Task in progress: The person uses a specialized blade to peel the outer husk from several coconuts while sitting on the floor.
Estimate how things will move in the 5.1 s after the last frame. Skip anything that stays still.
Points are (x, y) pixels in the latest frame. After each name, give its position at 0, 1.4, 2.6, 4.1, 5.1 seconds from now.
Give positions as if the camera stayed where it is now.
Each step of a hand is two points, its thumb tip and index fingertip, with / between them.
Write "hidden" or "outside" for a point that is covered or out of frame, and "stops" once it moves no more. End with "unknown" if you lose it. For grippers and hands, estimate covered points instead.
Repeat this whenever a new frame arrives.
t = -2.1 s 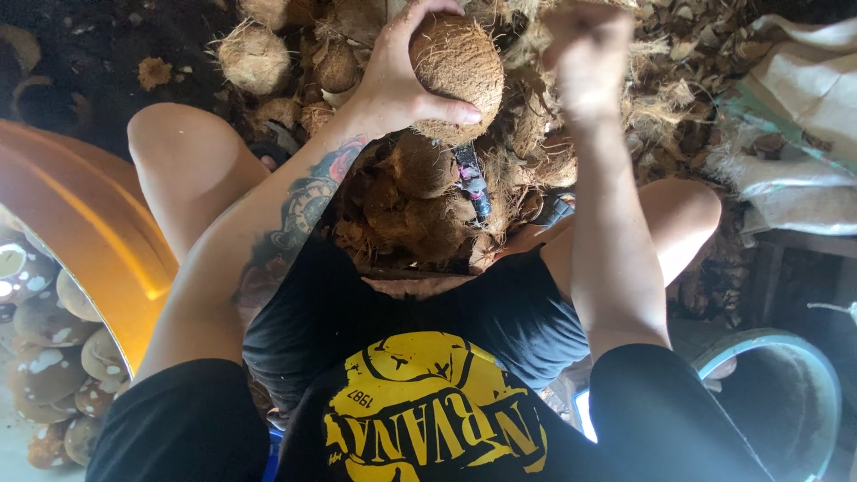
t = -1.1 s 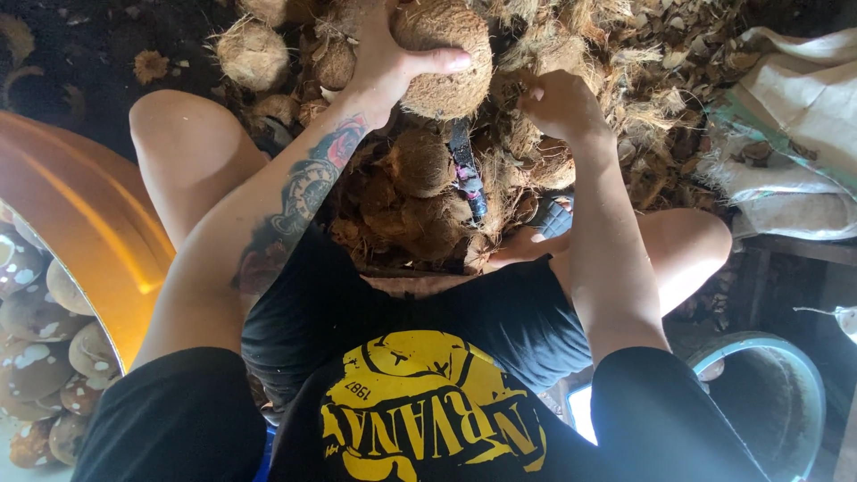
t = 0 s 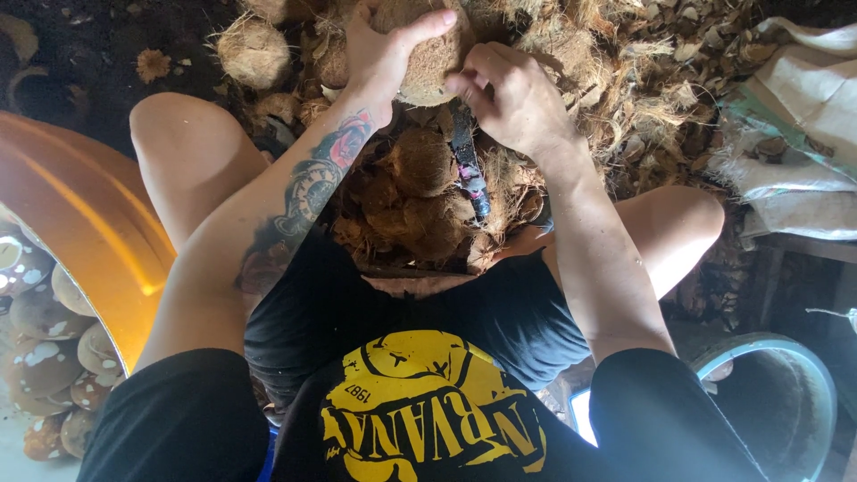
brown fibrous coconut: (419, 48) (408, 44) (403, 123) (414, 162) (410, 161)
curved machete with pink and black handle: (463, 147) (463, 147) (468, 146) (466, 212) (505, 228)
left hand: (448, 18)/outside (422, 12)/outside (420, 101)/(409, 84) (407, 133)/(407, 120) (396, 131)/(399, 123)
right hand: (451, 81)/(470, 85) (556, 63)/(552, 70) (461, 191)/(488, 156) (465, 260)/(466, 264) (463, 281)/(488, 271)

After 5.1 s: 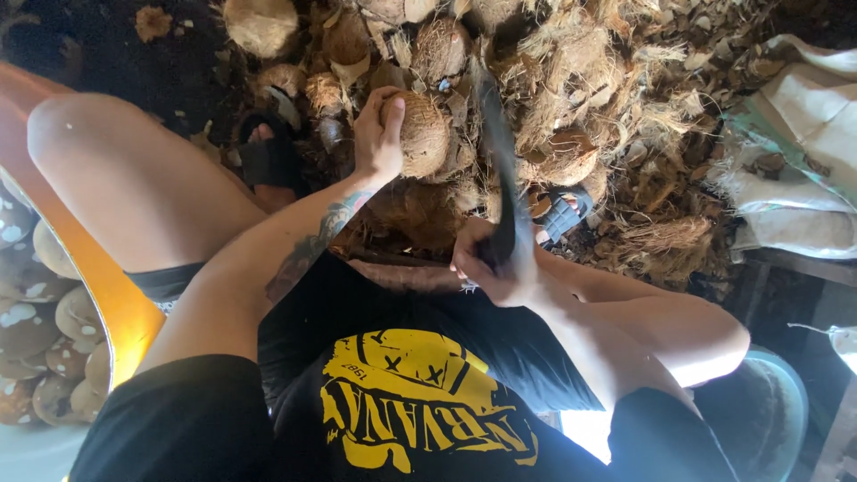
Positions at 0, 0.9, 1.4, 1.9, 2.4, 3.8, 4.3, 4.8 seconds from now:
curved machete with pink and black handle: (506, 187) (467, 203) (532, 210) (474, 192) (460, 196) (509, 189) (480, 184) (463, 192)
right hand: (456, 252)/(483, 240) (452, 240)/(456, 243) (455, 250)/(461, 253) (452, 247)/(459, 260) (458, 238)/(465, 247) (478, 244)/(467, 254) (473, 242)/(467, 247) (467, 230)/(469, 232)

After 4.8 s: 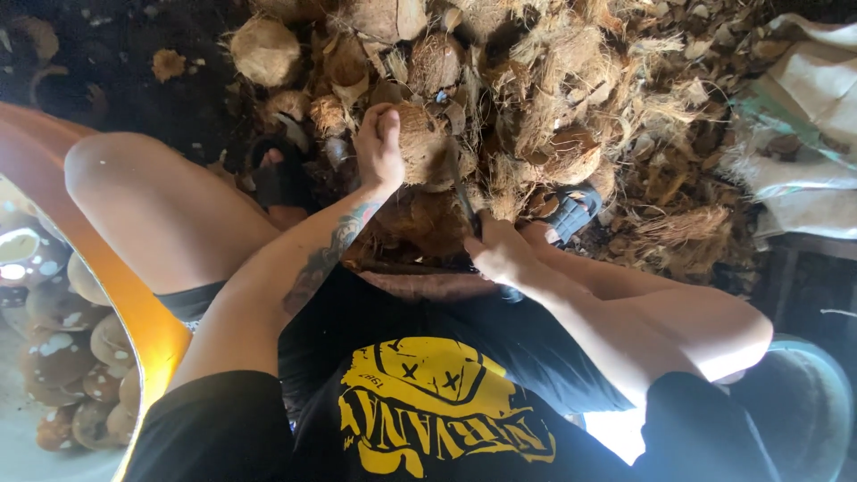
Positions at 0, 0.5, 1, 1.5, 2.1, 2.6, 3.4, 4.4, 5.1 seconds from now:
curved machete with pink and black handle: (463, 201) (460, 196) (460, 206) (519, 198) (494, 169) (479, 185) (479, 211) (489, 197) (487, 182)
left hand: (394, 116)/(394, 110) (391, 115)/(392, 109) (390, 112)/(393, 107) (383, 110)/(390, 105) (392, 111)/(396, 106) (395, 112)/(397, 108) (390, 111)/(393, 106) (416, 98)/(418, 97) (384, 112)/(386, 105)
right hand: (470, 238)/(473, 240) (469, 240)/(465, 240) (467, 245)/(469, 231) (473, 246)/(469, 261) (478, 225)/(472, 224) (478, 232)/(476, 235) (469, 236)/(467, 231) stops

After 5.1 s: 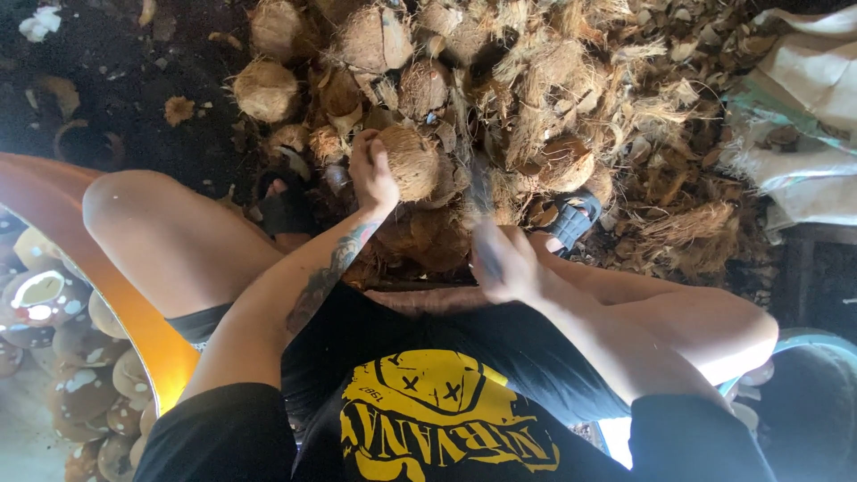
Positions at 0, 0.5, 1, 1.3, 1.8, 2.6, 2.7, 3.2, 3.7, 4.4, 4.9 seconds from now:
curved machete with pink and black handle: (481, 201) (485, 193) (470, 209) (498, 225) (501, 192) (517, 192) (546, 258) (471, 207) (449, 206) (474, 217) (455, 213)
right hand: (463, 258)/(467, 246) (472, 253)/(466, 258) (475, 252)/(475, 248) (464, 262)/(465, 257) (477, 257)/(471, 241) (475, 259)/(485, 227) (468, 253)/(460, 217) (465, 250)/(463, 250) (460, 243)/(456, 245) (468, 242)/(466, 244) (463, 250)/(461, 250)

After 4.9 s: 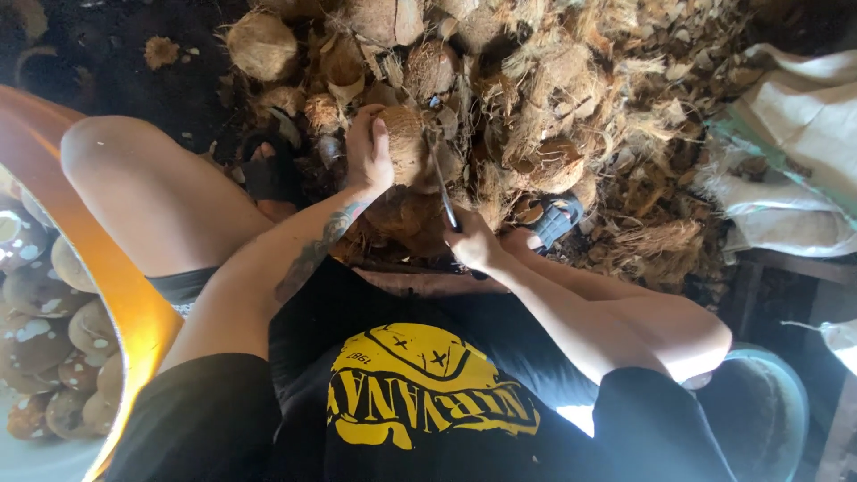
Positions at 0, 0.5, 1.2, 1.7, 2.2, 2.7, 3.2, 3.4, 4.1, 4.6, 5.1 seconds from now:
curved machete with pink and black handle: (446, 201) (440, 195) (470, 195) (459, 204) (443, 202) (455, 189) (458, 178) (449, 178) (441, 197) (460, 171) (450, 197)
left hand: (376, 123)/(385, 115) (394, 128)/(394, 102) (401, 129)/(398, 108) (375, 133)/(377, 107) (383, 135)/(380, 110) (393, 128)/(391, 109) (386, 141)/(379, 118) (386, 142)/(382, 118) (380, 132)/(380, 110) (393, 147)/(386, 123) (387, 146)/(387, 116)
right hand: (449, 239)/(447, 239) (439, 240)/(439, 233) (442, 246)/(459, 245) (458, 228)/(454, 228) (442, 206)/(442, 220) (444, 239)/(451, 233) (444, 215)/(449, 209) (429, 233)/(439, 233) (441, 237)/(441, 229) (442, 214)/(446, 207) (450, 217)/(445, 213)

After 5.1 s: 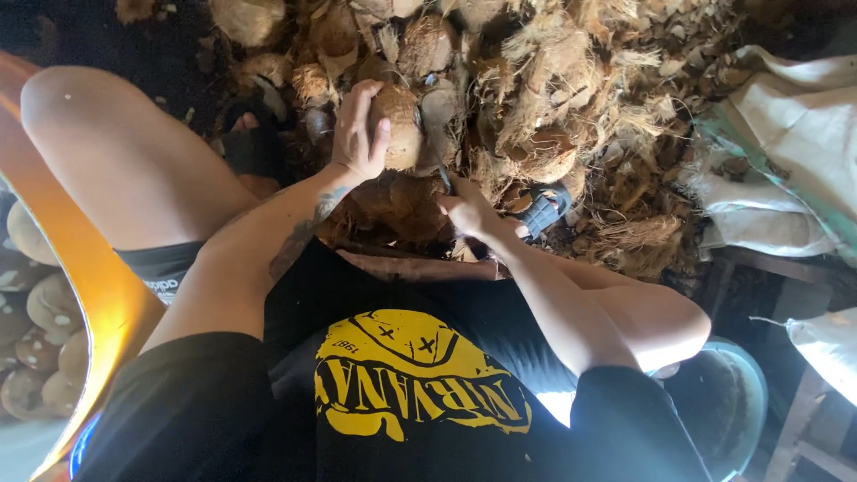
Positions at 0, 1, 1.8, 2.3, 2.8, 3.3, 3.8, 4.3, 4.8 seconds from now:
brown fibrous coconut: (388, 126) (384, 110) (393, 113) (394, 116) (394, 118) (405, 121) (405, 120) (403, 125) (398, 129)
curved machete with pink and black handle: (445, 177) (461, 151) (448, 151) (524, 145) (475, 160) (473, 172) (467, 192) (533, 174) (469, 173)
left hand: (386, 117)/(386, 85) (383, 99)/(382, 70) (413, 103)/(392, 68) (403, 110)/(378, 77) (390, 104)/(378, 80) (402, 112)/(394, 83) (403, 108)/(395, 82) (394, 110)/(390, 85) (389, 114)/(387, 89)
right hand: (443, 198)/(439, 193) (446, 186)/(452, 188) (439, 184)/(444, 187) (467, 209)/(472, 212) (466, 187)/(465, 184) (467, 212)/(463, 187) (461, 211)/(460, 200) (475, 212)/(527, 190) (463, 203)/(464, 204)

